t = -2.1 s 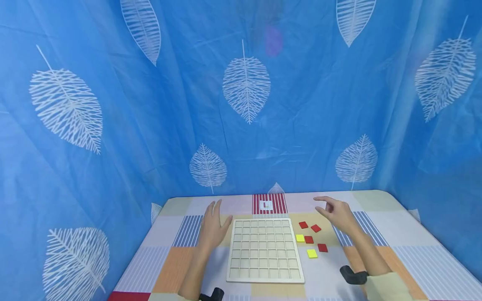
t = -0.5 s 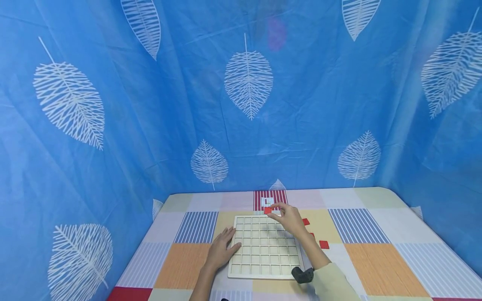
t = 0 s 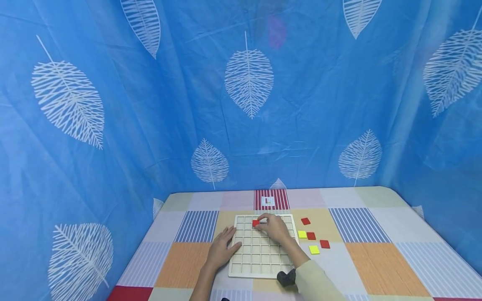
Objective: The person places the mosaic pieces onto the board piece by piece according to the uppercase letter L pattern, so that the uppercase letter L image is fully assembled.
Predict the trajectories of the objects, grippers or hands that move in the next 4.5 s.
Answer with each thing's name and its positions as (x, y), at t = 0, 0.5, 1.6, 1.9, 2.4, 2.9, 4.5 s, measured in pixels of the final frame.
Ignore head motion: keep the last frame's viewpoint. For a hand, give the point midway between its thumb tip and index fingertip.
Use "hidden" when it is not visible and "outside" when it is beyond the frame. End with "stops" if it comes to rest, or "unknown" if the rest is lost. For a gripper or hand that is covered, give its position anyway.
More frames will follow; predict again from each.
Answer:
red square tile: (306, 221) (306, 221) (306, 221) (306, 221) (306, 221) (303, 219) (256, 231)
right hand: (258, 224) (258, 225) (267, 219) (295, 212) (308, 222) (306, 221) (258, 233)

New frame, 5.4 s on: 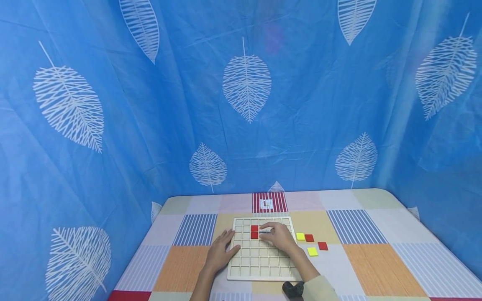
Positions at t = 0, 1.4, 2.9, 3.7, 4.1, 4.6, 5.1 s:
red square tile: (309, 237) (309, 235) (253, 238) (254, 243) stops
right hand: (261, 233) (312, 236) (256, 240) (260, 242) (279, 235) (317, 232) (326, 245)

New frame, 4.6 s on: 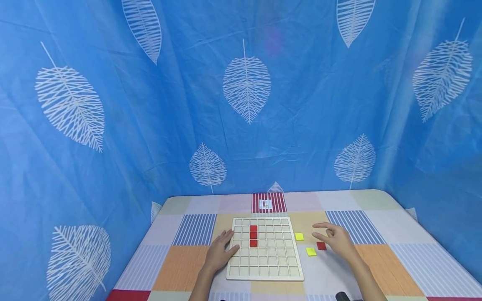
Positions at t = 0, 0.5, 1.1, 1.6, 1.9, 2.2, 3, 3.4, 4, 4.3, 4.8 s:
red square tile: (322, 246) (321, 245) (320, 241) (301, 228) (277, 227) (259, 237) (253, 250) stops
right hand: (315, 232) (324, 245) (323, 243) (305, 231) (280, 230) (262, 238) (255, 252) (262, 247) (298, 234) stops

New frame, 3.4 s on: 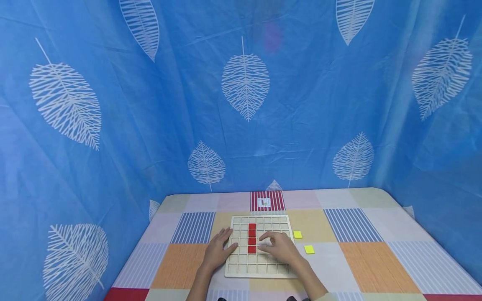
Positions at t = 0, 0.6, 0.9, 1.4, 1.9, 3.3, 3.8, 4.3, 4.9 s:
yellow square tile: (297, 234) (297, 234) (297, 234) (296, 231) (274, 233) (260, 249) stops
yellow square tile: (309, 249) (309, 249) (309, 249) (309, 249) (309, 249) (309, 249) (309, 249) (309, 250) (296, 233)
right hand: (261, 245) (296, 232) (301, 235) (299, 233) (277, 234) (271, 247) (306, 239) (313, 251) (301, 236)

